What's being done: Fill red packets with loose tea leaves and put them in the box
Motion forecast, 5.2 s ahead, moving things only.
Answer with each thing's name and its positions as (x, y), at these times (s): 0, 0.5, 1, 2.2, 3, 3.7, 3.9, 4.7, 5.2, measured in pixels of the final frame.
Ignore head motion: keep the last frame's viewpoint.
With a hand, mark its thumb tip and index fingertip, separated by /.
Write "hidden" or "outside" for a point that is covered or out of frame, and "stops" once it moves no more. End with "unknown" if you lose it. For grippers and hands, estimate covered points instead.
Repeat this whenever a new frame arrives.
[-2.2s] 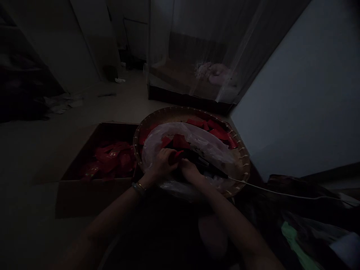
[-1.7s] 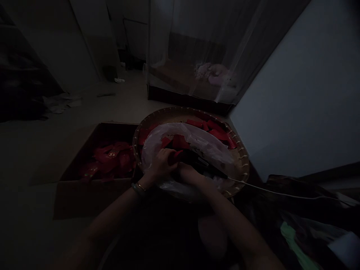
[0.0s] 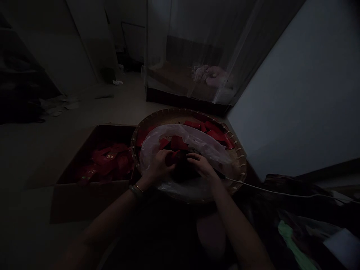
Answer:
left hand: (174, 163)/(173, 153) (174, 164)/(174, 153) (175, 166)/(174, 154) (173, 162)/(172, 151) (173, 163)/(172, 152) (173, 164)/(173, 152) (174, 163)/(172, 152) (176, 169)/(177, 161) (176, 169)/(176, 165)

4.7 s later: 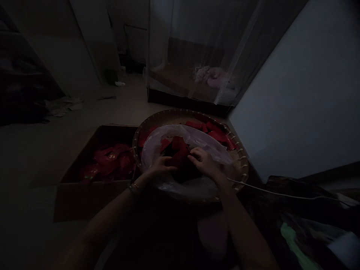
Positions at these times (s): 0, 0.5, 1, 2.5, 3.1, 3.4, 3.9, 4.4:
left hand: (177, 169)/(178, 162) (177, 169)/(177, 165) (177, 172)/(179, 166) (177, 174)/(178, 165) (178, 171)/(178, 162) (174, 162)/(175, 159) (172, 158)/(171, 157) (176, 169)/(176, 161)
right hand: (188, 156)/(188, 156) (184, 160)/(182, 159) (178, 164)/(179, 168) (179, 172)/(177, 167) (183, 165)/(184, 164) (181, 162)/(184, 162) (187, 159)/(187, 153) (183, 154)/(184, 152)

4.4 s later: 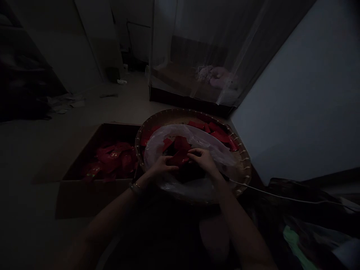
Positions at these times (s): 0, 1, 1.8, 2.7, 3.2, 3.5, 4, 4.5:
red tea packet: (180, 158) (181, 159) (180, 169) (182, 167) (184, 168) (184, 168) (194, 172) (195, 169)
black corded heat sealer: (218, 173) (218, 173) (218, 173) (205, 162) (206, 165) (207, 164) (209, 166) (214, 164)
left hand: (180, 169)/(180, 161) (180, 171)/(181, 162) (182, 160)/(181, 160) (188, 169)/(185, 168) (188, 171)/(186, 170) (187, 172)/(186, 169) (201, 176)/(200, 175) (190, 181)/(189, 181)
right hand: (187, 154)/(188, 152) (188, 161)/(188, 159) (184, 161)/(186, 162) (200, 164)/(200, 158) (205, 171)/(204, 162) (206, 169)/(205, 161) (203, 170)/(202, 162) (209, 163)/(207, 158)

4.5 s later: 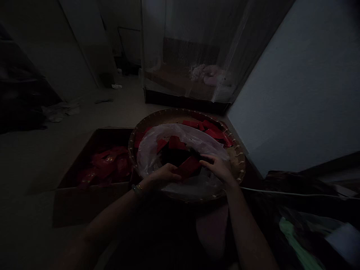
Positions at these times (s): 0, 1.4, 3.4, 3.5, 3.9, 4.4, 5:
red tea packet: (188, 167) (183, 161) hidden hidden hidden hidden hidden
red tea packet: (162, 144) (162, 144) hidden hidden (180, 165) (178, 165) (182, 161)
black corded heat sealer: (205, 160) (204, 163) (211, 172) stops
left hand: (182, 180)/(183, 180) (180, 172)/(179, 171) unknown
right hand: (201, 161)/(200, 155) (205, 169)/(204, 162) (190, 161)/(188, 162) (189, 160)/(187, 157) (190, 164)/(185, 162) (189, 162)/(189, 152) (192, 163)/(196, 156)

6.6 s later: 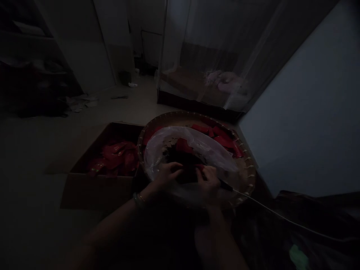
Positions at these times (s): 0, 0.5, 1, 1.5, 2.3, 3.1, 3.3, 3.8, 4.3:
red tea packet: (190, 172) (185, 169) (190, 173) (187, 172) (172, 158) (176, 158) stops
left hand: (182, 171)/(184, 166) (178, 162)/(179, 160) (184, 177)/(189, 163) (178, 174)/(185, 162) (174, 163)/(173, 153) stops
right hand: (197, 169)/(195, 171) (188, 174)/(186, 168) unknown

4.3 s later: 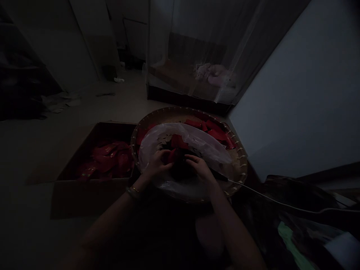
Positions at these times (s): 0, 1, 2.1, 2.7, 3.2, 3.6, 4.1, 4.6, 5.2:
right hand: (185, 161)/(184, 155) (191, 162)/(184, 154) (184, 158)/(178, 151) (188, 156)/(185, 154) (181, 163)/(178, 157) (180, 162)/(176, 160) (188, 153)/(185, 150) (181, 156)/(174, 146) (183, 165)/(176, 158)

